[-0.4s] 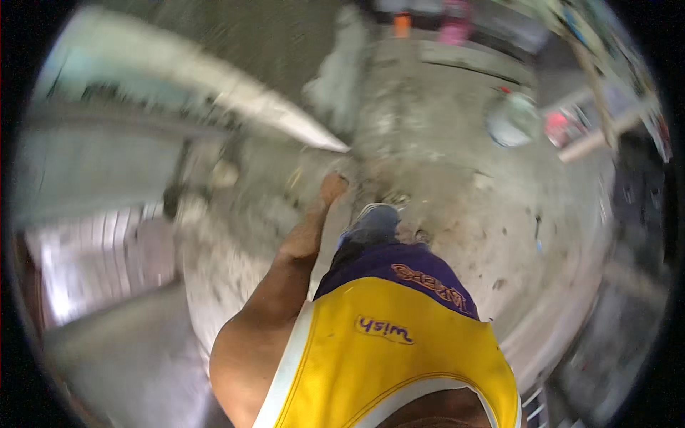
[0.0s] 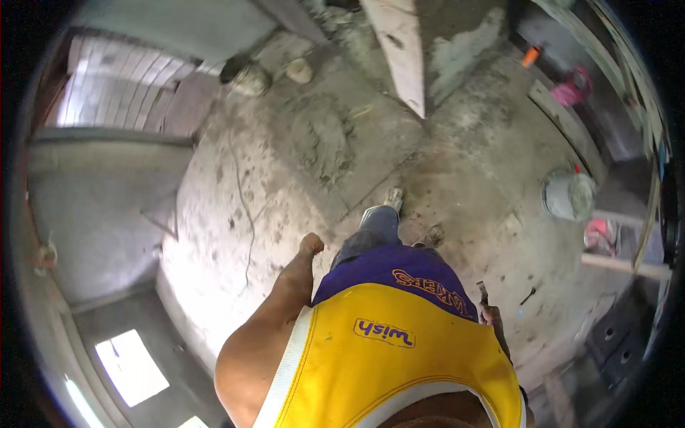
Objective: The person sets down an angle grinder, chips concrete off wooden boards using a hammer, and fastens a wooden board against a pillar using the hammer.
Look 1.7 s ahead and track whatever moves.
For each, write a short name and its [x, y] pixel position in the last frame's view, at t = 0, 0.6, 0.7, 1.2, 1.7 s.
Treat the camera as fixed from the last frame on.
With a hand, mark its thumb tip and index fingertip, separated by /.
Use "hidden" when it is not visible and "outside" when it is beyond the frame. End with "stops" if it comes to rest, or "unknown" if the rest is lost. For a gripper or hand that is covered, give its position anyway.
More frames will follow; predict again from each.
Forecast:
hammer with dark handle: [484, 299] [433, 256] [430, 258] [386, 233] [329, 213]
left hand: [320, 245]/[318, 248] [307, 235]/[308, 234] [303, 238]/[304, 237] [263, 282]/[263, 280] [239, 263]/[240, 265]
right hand: [479, 300]/[477, 306] [434, 272]/[437, 273] [430, 273]/[433, 275] [391, 247]/[398, 248] [327, 228]/[339, 231]

